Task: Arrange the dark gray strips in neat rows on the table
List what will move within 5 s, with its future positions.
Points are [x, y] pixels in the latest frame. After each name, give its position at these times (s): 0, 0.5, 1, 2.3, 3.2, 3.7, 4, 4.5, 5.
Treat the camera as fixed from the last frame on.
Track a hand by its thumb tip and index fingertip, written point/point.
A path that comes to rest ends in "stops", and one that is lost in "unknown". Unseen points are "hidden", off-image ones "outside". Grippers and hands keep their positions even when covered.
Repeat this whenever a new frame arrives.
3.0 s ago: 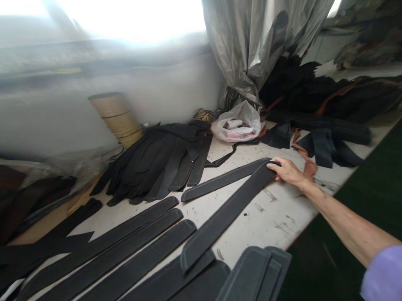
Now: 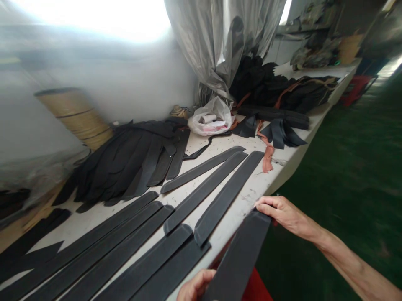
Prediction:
dark gray strip: [206, 191] [206, 191] [206, 191] [206, 191] [206, 191] [216, 177] [209, 179] stops
dark gray strip: [240, 258] [240, 225] [244, 205] [238, 212] stops
right hand: [257, 208]/[261, 217] [256, 175]/[261, 183] [256, 169]/[256, 172] [239, 171]/[236, 165] [252, 182]/[249, 170] [256, 175]/[257, 163] [248, 180]/[247, 169] stops

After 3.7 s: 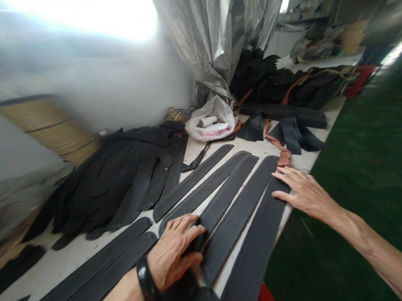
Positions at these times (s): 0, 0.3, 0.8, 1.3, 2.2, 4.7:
dark gray strip: [223, 201] [218, 211] stops
dark gray strip: [204, 191] [205, 189] [207, 188] [206, 190] [207, 184] [222, 181]
left hand: [195, 257]/[203, 231] [179, 222]/[184, 209] [173, 210]/[178, 201] [177, 216]/[172, 199] [178, 221]/[180, 205] outside
right hand: [271, 192]/[270, 175] [262, 198]/[259, 183] [262, 200]/[258, 183] [262, 196]/[259, 181] [260, 193]/[257, 181] outside

